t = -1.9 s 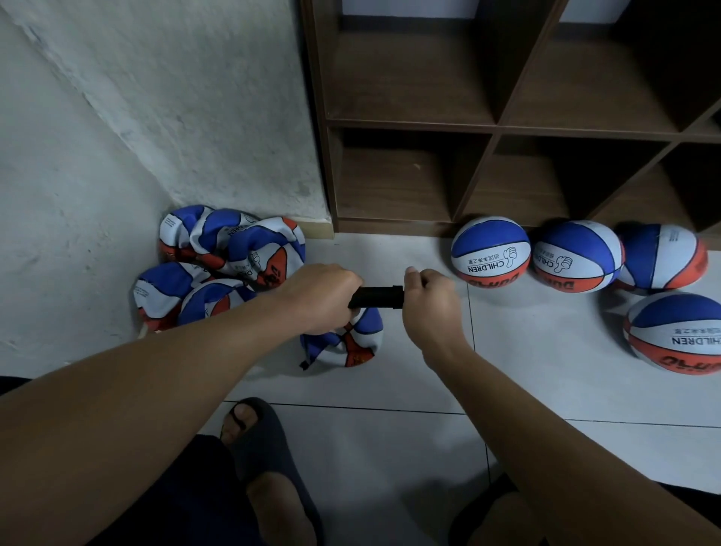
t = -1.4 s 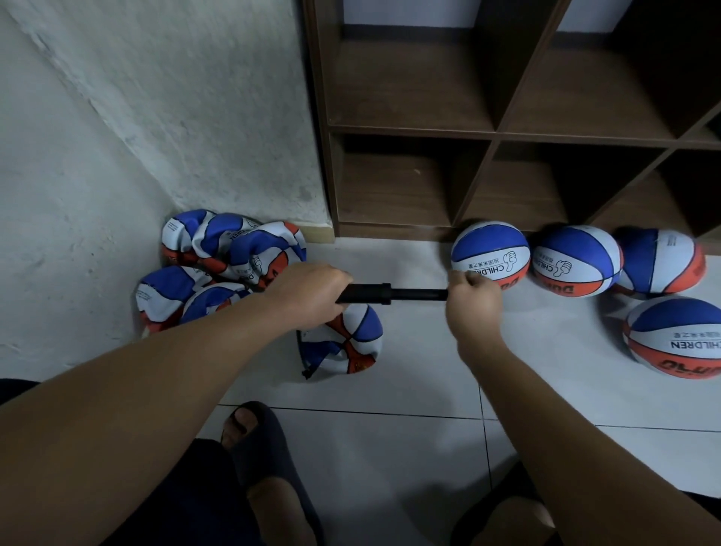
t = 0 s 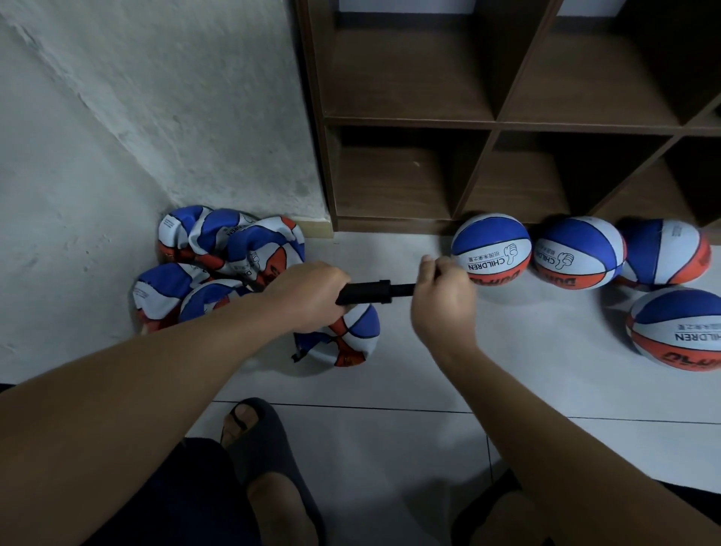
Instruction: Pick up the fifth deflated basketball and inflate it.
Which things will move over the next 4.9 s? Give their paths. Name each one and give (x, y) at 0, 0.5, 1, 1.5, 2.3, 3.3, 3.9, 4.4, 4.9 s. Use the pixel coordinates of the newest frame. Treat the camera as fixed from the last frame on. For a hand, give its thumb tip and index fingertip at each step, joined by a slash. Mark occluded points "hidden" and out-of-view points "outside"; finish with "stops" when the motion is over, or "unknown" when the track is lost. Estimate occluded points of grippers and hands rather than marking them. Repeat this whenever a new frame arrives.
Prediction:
right hand: (433, 256)/(427, 285) (416, 261)/(412, 291) (447, 261)/(439, 284) (415, 266)/(406, 291) (413, 264)/(405, 288) (419, 259)/(414, 286) (425, 259)/(424, 282) (416, 261)/(415, 289) (401, 267)/(398, 290)

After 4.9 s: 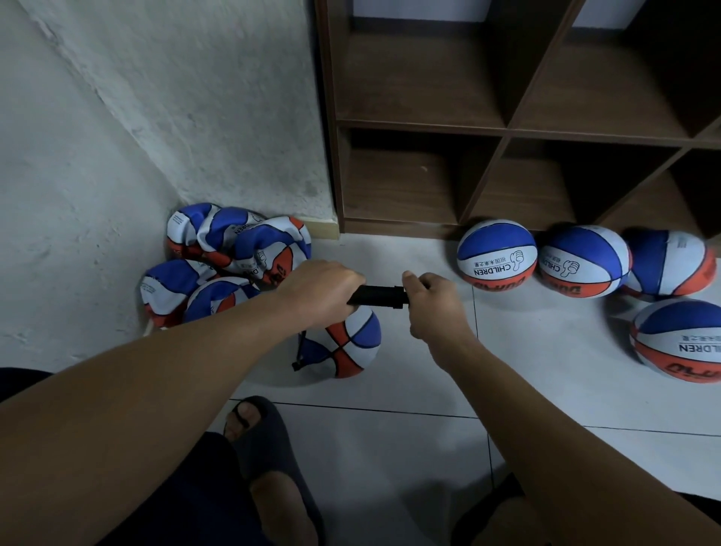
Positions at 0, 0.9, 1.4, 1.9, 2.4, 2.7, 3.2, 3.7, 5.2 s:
black hand pump: (370, 295) (371, 295) (363, 280) (371, 294) (363, 280) (370, 285) (372, 289) (369, 282) (378, 280)
left hand: (352, 294)/(349, 299) (356, 296)/(356, 294) (335, 283)/(330, 286) (350, 293)/(352, 292) (330, 282)/(323, 287) (345, 286)/(343, 290) (350, 291)/(352, 294) (342, 281)/(340, 288) (358, 283)/(360, 283)
right hand: (410, 270)/(406, 292) (417, 270)/(407, 293) (467, 261)/(461, 269) (416, 269)/(407, 293) (459, 267)/(460, 278) (438, 257)/(431, 277) (416, 263)/(411, 288) (446, 259)/(440, 277) (426, 248)/(420, 274)

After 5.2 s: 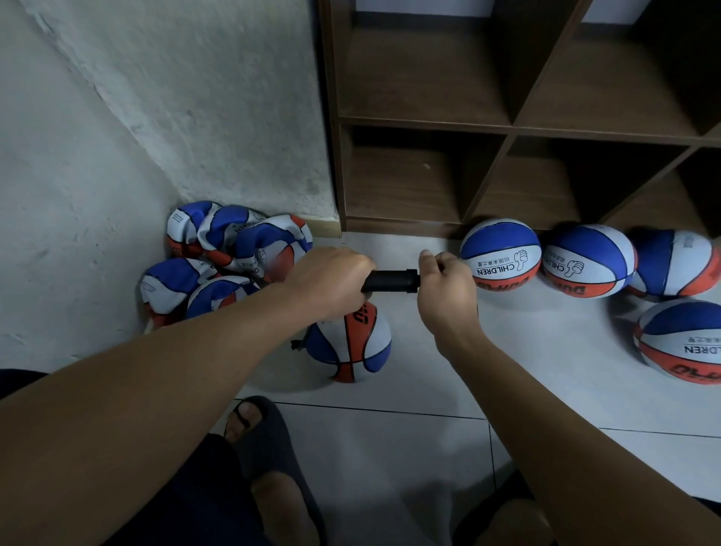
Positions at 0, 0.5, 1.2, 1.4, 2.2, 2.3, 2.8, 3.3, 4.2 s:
black hand pump: (381, 280) (369, 274) (377, 288) (374, 281) (374, 291) (371, 290) (368, 292) (371, 298) (377, 291)
left hand: (361, 284)/(363, 284) (334, 274)/(326, 281) (357, 288)/(357, 293) (344, 281)/(336, 288) (352, 294)/(352, 297) (352, 293)/(350, 297) (345, 293)/(336, 298) (350, 301)/(351, 304) (361, 294)/(360, 295)
right hand: (430, 249)/(424, 275) (477, 252)/(469, 270) (425, 261)/(417, 285) (456, 257)/(450, 277) (420, 264)/(413, 289) (422, 264)/(415, 287) (444, 271)/(434, 291) (420, 276)/(412, 300) (426, 265)/(417, 287)

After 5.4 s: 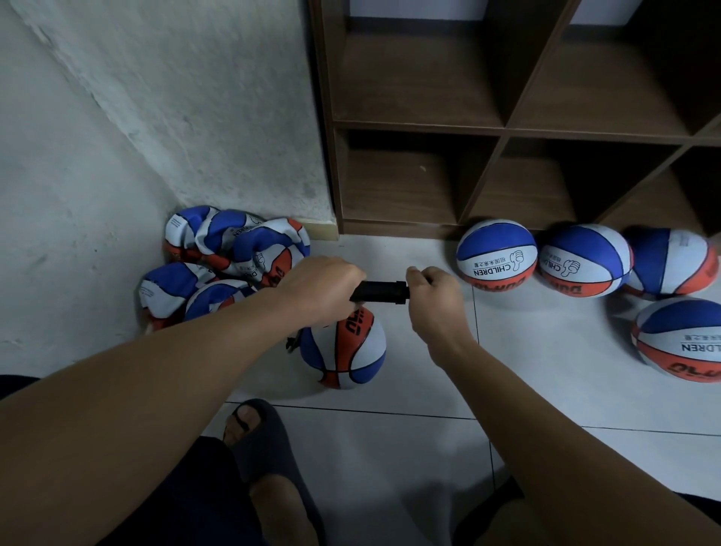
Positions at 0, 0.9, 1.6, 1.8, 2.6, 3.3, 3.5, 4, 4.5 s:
black hand pump: (370, 292) (367, 294) (365, 287) (368, 291) (364, 282) (367, 287) (362, 273) (368, 276) (339, 250)
left hand: (352, 294)/(351, 296) (350, 298)/(346, 299) (342, 291)/(336, 297) (346, 295)/(344, 297) (335, 283)/(330, 290) (347, 288)/(343, 294) (330, 274)/(322, 280) (350, 278)/(346, 283) (320, 261)/(316, 262)
right hand: (414, 266)/(409, 288) (410, 265)/(405, 286) (444, 263)/(435, 275) (418, 267)/(410, 286) (454, 266)/(446, 272) (423, 264)/(418, 282) (461, 258)/(459, 269) (417, 245)/(410, 266) (355, 311)/(349, 309)

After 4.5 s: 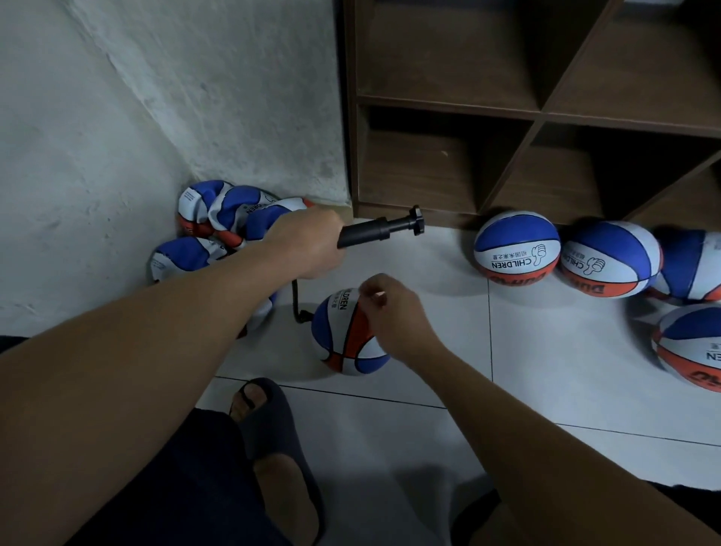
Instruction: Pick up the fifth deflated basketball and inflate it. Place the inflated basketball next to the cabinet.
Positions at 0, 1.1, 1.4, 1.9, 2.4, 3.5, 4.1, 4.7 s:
black hand pump: (356, 233) (396, 285) (398, 278) (389, 272) (432, 178) (440, 169) (165, 144) (177, 148)
blue, white and red basketball: (353, 332) (402, 323) (402, 317) (415, 323) (538, 332) (667, 326) (525, 326) (525, 326)
left hand: (336, 243)/(332, 244) (400, 307)/(389, 298) (400, 305)/(396, 293) (390, 290)/(383, 288) (439, 221)/(405, 216) (438, 206)/(416, 200) (173, 191)/(155, 187) (178, 187)/(163, 182)
right hand: (369, 297)/(362, 294) (381, 342)/(412, 289) (378, 354)/(414, 285) (385, 367)/(411, 285) (465, 359)/(517, 293) (598, 321)/(650, 307) (315, 265)/(317, 235) (309, 247)/(300, 215)

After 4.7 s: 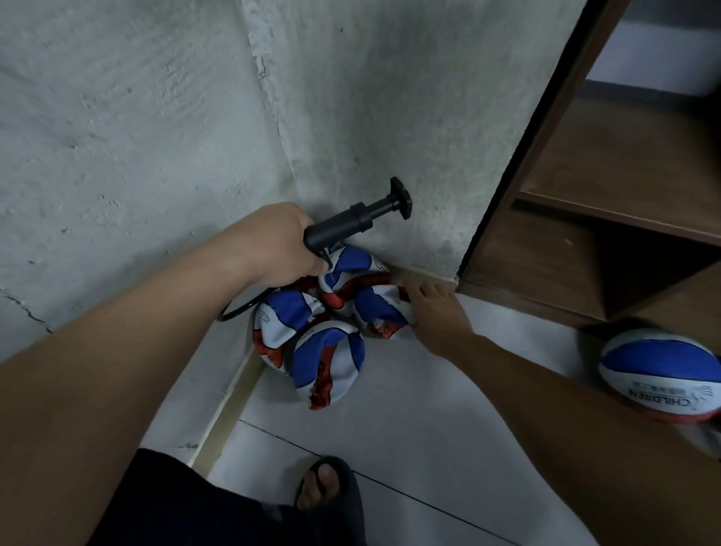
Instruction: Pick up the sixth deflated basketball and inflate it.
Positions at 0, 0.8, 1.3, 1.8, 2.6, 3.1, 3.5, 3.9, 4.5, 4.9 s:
black hand pump: (336, 229) (553, 317) (557, 340) (554, 337) (556, 324) (568, 341) (571, 353) (561, 356) (572, 374) (568, 373)
blue, white and red basketball: (386, 308) (548, 446) (550, 439) (545, 433) (546, 436) (546, 436) (551, 443) (542, 438) (544, 460) (545, 456)
left hand: (327, 267)/(314, 260) (541, 363)/(520, 352) (543, 377)/(524, 378) (540, 372)/(524, 364) (545, 367)/(529, 367) (552, 372)/(536, 365) (549, 377)/(539, 381) (543, 381)/(534, 379) (545, 386)/(550, 403) (542, 393)/(540, 405)
right hand: (413, 325)/(409, 290) (537, 457)/(570, 393) (553, 431)/(571, 379) (552, 427)/(567, 375) (559, 417)/(569, 373) (553, 417)/(565, 375) (550, 414)/(552, 390) (540, 420)/(540, 392) (547, 424)/(539, 411) (543, 425)/(538, 401)

